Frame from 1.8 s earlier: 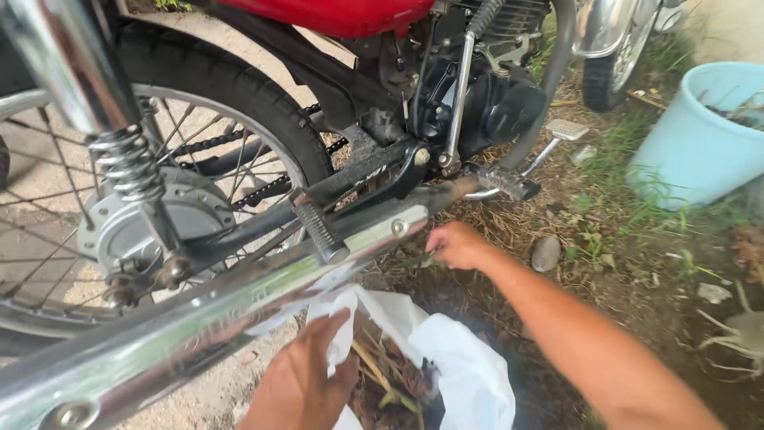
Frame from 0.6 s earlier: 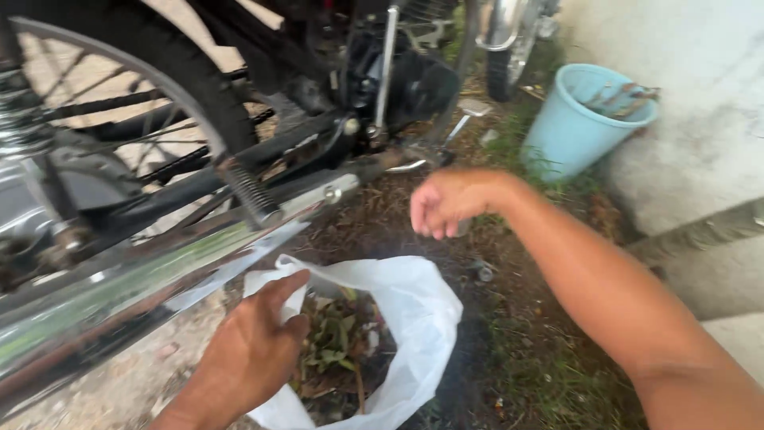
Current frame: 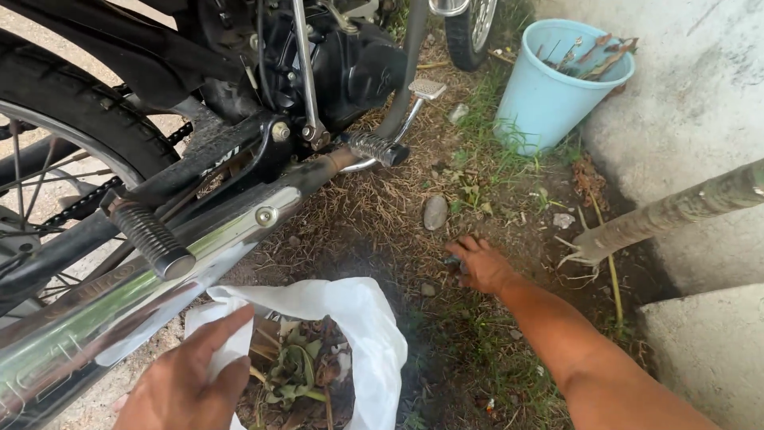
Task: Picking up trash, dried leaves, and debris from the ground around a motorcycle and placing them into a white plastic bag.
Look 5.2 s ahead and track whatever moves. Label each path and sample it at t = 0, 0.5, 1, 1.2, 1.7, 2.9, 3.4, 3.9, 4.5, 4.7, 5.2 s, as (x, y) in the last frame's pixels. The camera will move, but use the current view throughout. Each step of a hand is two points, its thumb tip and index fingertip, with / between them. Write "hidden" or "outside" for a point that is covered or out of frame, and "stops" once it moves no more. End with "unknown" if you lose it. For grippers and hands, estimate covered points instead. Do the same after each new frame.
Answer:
white plastic bag: (313, 356) (321, 355) (293, 403) (290, 409) (296, 396) (352, 266) (311, 267) (330, 271) (343, 365) (314, 398) (328, 330)
wilted green leaf with stem: (295, 370) (296, 368) (269, 399) (268, 403) (278, 398) hidden hidden hidden hidden hidden hidden
small gray and brown debris clump: (452, 262) (461, 266) (356, 214) (277, 248) (314, 389) hidden hidden hidden hidden hidden hidden
bunch of dried leaves: (469, 195) (469, 195) (469, 195) (469, 195) (469, 195) (475, 190) (468, 173) (471, 180) (433, 169) (299, 338) hidden
left hand: (231, 362)/(238, 318) (250, 339)/(254, 293) (244, 339)/(247, 281) (233, 331)/(235, 278) (223, 347)/(230, 308) (328, 260)/(339, 220) (321, 273)/(328, 260) (306, 267)/(313, 252) (256, 306)/(266, 257) (217, 314)/(234, 256) (303, 293)/(311, 238)
right hand: (463, 281)/(448, 246) (459, 273)/(457, 264) (378, 223)/(376, 216) (333, 266)/(323, 251) (319, 268)/(313, 256) (481, 205)/(482, 198) (476, 199)/(462, 168) (485, 197)/(478, 190) (448, 198)/(409, 144) (316, 340)/(307, 318) (345, 275)/(329, 269)

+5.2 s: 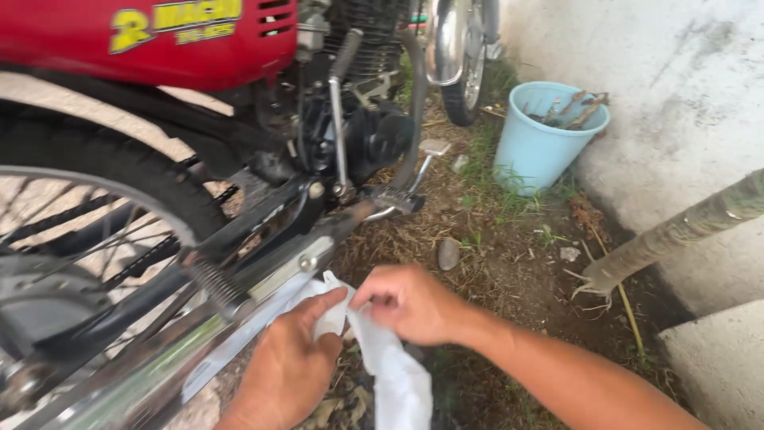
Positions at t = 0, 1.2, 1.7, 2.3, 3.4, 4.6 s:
white plastic bag: (358, 364) (345, 302) (384, 288) (343, 348) (379, 263) (354, 363)
pinch of dry plant scraps: hidden (484, 216) (426, 228) hidden hidden hidden
long yellow stalk with withered leaf: (599, 245) (599, 245) (599, 245) (599, 245) (614, 259) (625, 308)
left hand: (336, 330)/(340, 283) (349, 324)/(352, 308) (348, 286)/(352, 246) (304, 309)/(312, 269) (437, 332)/(441, 305) (545, 346)/(531, 314)
right hand: (369, 315)/(356, 310) (477, 227)/(476, 219) (436, 235)/(436, 228) (379, 367)/(381, 345) (620, 327)/(631, 312) (512, 349)/(516, 342)

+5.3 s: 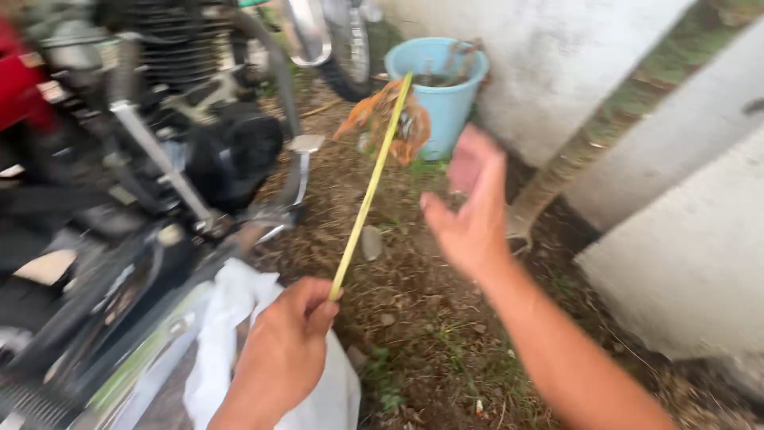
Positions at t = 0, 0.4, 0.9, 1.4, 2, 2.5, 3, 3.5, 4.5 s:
white plastic bag: (265, 346) (265, 346) (265, 346) (265, 346) (265, 346) (265, 346) (265, 346) (265, 346) (263, 412)
long yellow stalk with withered leaf: (380, 161) (327, 136) (239, 182) (136, 227) (120, 237) (77, 288) (3, 408) (80, 341) (145, 265)
left hand: (330, 301)/(328, 288) (280, 289)/(297, 273) (197, 301)/(191, 266) (109, 353)/(131, 331) (111, 364)/(97, 327) (80, 342)/(110, 322) outside outside (136, 373)/(155, 374)
right hand: (423, 199)/(462, 141) (344, 85)/(315, 42) (179, 93)/(165, 90) outside outside outside outside outside (95, 266)/(56, 217)

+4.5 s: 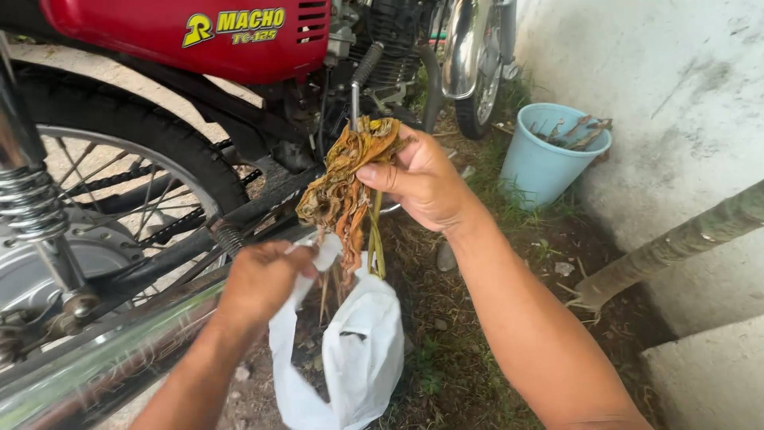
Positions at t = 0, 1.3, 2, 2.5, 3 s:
white plastic bag: (337, 346) (217, 424) (285, 377) (248, 389) (259, 407)
long yellow stalk with withered leaf: (352, 191) (211, 425) hidden hidden hidden
left hand: (312, 259)/(314, 267) outside (217, 401)/(202, 367) (223, 399)/(209, 364) (225, 409)/(210, 367)
right hand: (365, 173)/(356, 140) outside (350, 272)/(340, 259) (343, 279)/(339, 274) (394, 259)/(391, 255)

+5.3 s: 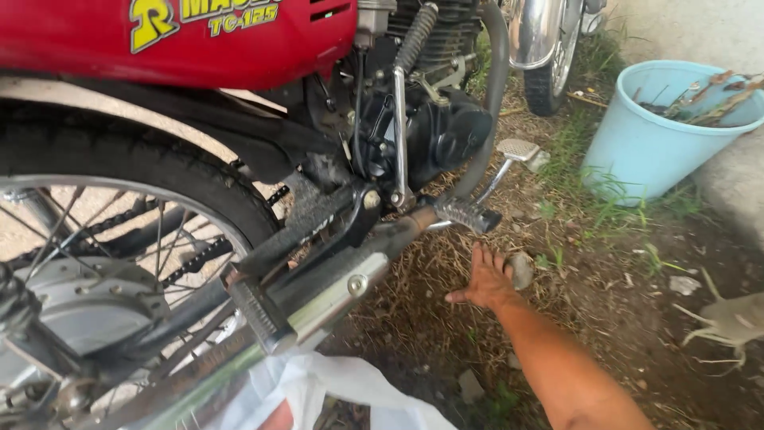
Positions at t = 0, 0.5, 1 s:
pinch of dry grass: (468, 257) (459, 271) (450, 310)
right hand: (447, 292)/(476, 240) (462, 276)/(464, 277) (439, 309)/(441, 307)

